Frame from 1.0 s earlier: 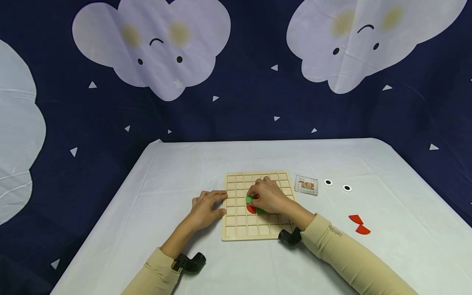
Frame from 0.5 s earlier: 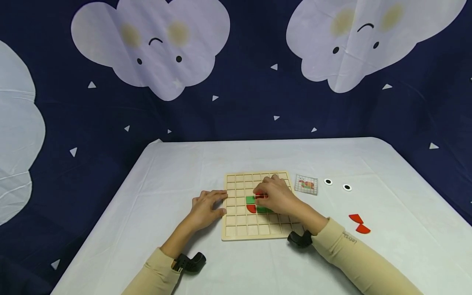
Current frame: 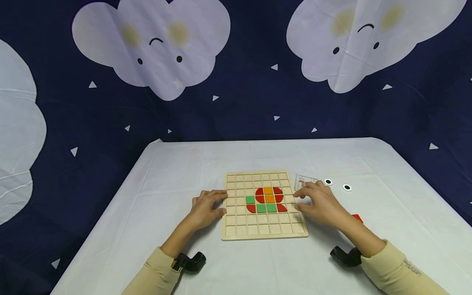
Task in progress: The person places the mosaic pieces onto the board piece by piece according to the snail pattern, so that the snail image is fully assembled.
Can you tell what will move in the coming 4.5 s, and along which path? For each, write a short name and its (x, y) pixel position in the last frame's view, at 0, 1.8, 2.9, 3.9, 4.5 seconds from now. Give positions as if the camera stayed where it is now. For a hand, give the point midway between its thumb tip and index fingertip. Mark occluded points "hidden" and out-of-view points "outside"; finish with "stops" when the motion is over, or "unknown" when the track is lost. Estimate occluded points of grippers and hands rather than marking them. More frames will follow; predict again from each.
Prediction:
red quarter-circle mosaic piece: (357, 217) (344, 213) (337, 211) (257, 191) (248, 190)
right hand: (297, 202) (346, 213) (337, 212) (257, 193) (247, 192)

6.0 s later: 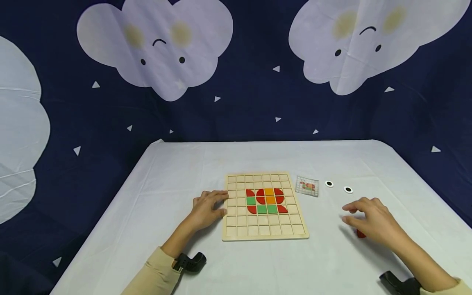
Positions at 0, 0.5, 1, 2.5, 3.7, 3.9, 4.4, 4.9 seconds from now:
red quarter-circle mosaic piece: (361, 234) (362, 233) (357, 232) (331, 218) (241, 191) stops
right hand: (344, 215) (370, 234) (359, 236) (332, 220) (242, 192) (242, 193) (242, 195) (265, 183)

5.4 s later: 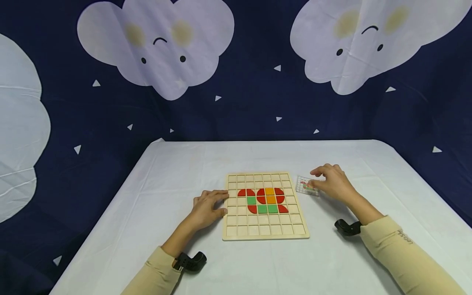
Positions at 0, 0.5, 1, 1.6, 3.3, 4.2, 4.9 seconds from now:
black-and-white eye piece: (330, 183) (330, 183) (329, 183) (325, 181) (250, 183) stops
right hand: (312, 178) (329, 180) (331, 183) (326, 182) (249, 184) (272, 177) (335, 181)

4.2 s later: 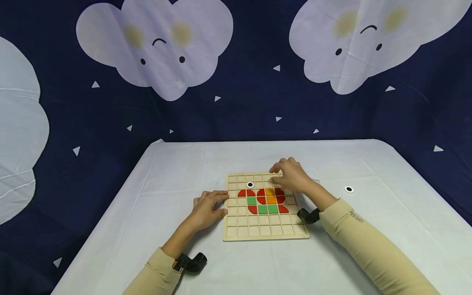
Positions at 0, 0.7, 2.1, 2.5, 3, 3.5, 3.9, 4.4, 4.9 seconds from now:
black-and-white eye piece: (349, 189) hidden (349, 189) (336, 186) (282, 186) (247, 184) (241, 183) (241, 184) hidden
right hand: (271, 177) (335, 180) (350, 189) (337, 188) (284, 187) (248, 186) (241, 185) (240, 185) unknown

